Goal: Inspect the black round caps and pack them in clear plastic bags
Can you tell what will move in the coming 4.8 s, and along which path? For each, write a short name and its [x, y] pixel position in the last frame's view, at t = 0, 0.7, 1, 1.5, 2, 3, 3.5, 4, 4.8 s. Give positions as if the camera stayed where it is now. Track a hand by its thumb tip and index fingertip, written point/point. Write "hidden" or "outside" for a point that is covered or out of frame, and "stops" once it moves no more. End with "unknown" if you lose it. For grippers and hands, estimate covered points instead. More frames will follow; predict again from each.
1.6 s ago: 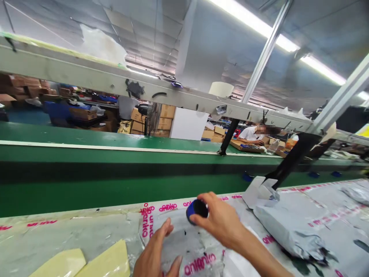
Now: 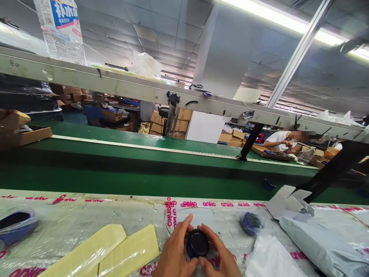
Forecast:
black and blue round cap: [197, 244] [201, 244] [200, 245] [198, 249] [198, 243] [201, 252] stops
left hand: [189, 265]/[192, 219] [202, 240]/[210, 253] [201, 241]/[210, 254] [200, 241]/[206, 237] [188, 266]/[193, 219] [198, 264]/[197, 221] [197, 266]/[198, 221] [197, 267]/[198, 222] [196, 266]/[199, 225]
right hand: [205, 262]/[199, 229] [202, 231]/[198, 241] [201, 233]/[200, 248] [207, 232]/[202, 240] [221, 246]/[211, 238] [216, 251]/[206, 246] [217, 252]/[205, 253] [215, 253]/[205, 252] [209, 251]/[204, 255]

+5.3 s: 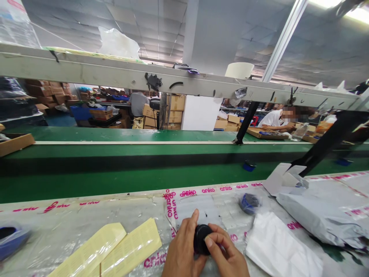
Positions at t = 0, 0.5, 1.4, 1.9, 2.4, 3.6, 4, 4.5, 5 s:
left hand: [199, 253]/[198, 212] [199, 255]/[198, 213] [200, 252]/[198, 213] [201, 250]/[198, 213] [201, 253]/[198, 213] [198, 238]/[194, 213] stops
right hand: [210, 238]/[206, 243] [209, 238]/[205, 242] [207, 237]/[205, 240] [206, 237]/[205, 238] [211, 236]/[208, 237] [212, 237]/[205, 240] [214, 239]/[205, 239] [205, 235]/[206, 230] [207, 230]/[205, 228]

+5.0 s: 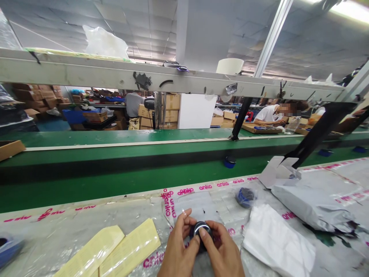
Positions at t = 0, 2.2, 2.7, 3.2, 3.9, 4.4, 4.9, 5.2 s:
black and blue round cap: [201, 234] [212, 205] stops
clear plastic bag: hidden hidden [289, 260] [227, 232] [212, 191] [211, 192] [212, 198] [212, 197]

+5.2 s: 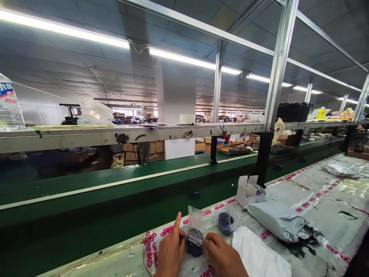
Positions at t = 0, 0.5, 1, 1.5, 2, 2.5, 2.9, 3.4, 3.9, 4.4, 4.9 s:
black and blue round cap: [195, 242] [194, 241] [195, 242] [193, 241] [195, 241] [194, 240] [193, 234] [195, 240] [196, 233] [197, 238] [196, 232]
clear plastic bag: [195, 232] [196, 232] [194, 240] [194, 235] [194, 233] [195, 236] [193, 232] [195, 240] [196, 237] [196, 238] [195, 231]
left hand: [179, 242]/[180, 214] [179, 238]/[185, 217] [177, 242]/[181, 215] [191, 253]/[184, 220] [190, 246]/[180, 218] [187, 256]/[183, 224] [188, 242]/[179, 218] [185, 233]/[184, 220] [186, 224]/[183, 213] [190, 225]/[187, 216] [183, 216]/[181, 210]
right hand: [212, 248]/[203, 250] [214, 253]/[203, 253] [211, 255]/[204, 255] [211, 247]/[207, 245] [204, 255]/[202, 232] [205, 257]/[201, 236] [200, 242]/[198, 234] [200, 228]/[199, 231] [197, 219]/[199, 230] [203, 217]/[200, 221] [197, 242]/[193, 231]

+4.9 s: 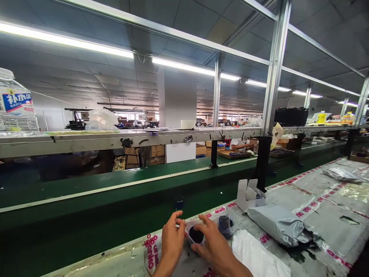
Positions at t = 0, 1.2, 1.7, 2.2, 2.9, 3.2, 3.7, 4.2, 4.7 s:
black and blue round cap: [196, 235] [210, 232] [208, 235] [207, 242] [209, 241] [210, 239] [212, 229] stops
clear plastic bag: [195, 234] [209, 230] [207, 235] [207, 239] [209, 239] [211, 236] [211, 229] stops
black and blue round cap: [179, 204] [179, 204] [179, 204] [179, 204] [179, 204] [179, 204] [179, 204] [179, 204] [166, 206]
left hand: [184, 218]/[182, 213] [179, 253]/[183, 241] [179, 253]/[184, 243] [179, 255]/[185, 245] [181, 255]/[186, 248] [180, 255]/[186, 247] [180, 256]/[187, 248] [178, 251]/[183, 243] [143, 252]/[148, 244]
right hand: [197, 244]/[193, 234] [208, 225]/[210, 227] [205, 237]/[203, 234] [210, 237]/[211, 237] [222, 240]/[221, 243] [211, 236]/[208, 215] [210, 214]/[211, 219] [205, 210]/[208, 210] [159, 212]/[160, 198]

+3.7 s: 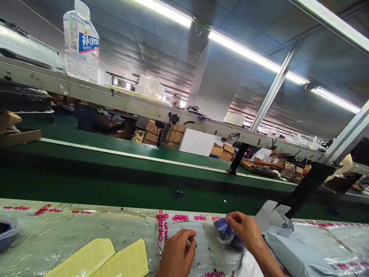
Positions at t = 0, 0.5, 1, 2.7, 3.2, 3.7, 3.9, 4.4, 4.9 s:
black and blue round cap: [179, 192] [179, 192] [174, 187] hidden [174, 270] outside stops
left hand: [191, 241]/[198, 237] [191, 236]/[197, 231] [161, 222]/[164, 217] unknown
right hand: [227, 216]/[225, 221] [227, 211]/[227, 212] [173, 192]/[176, 180] unknown

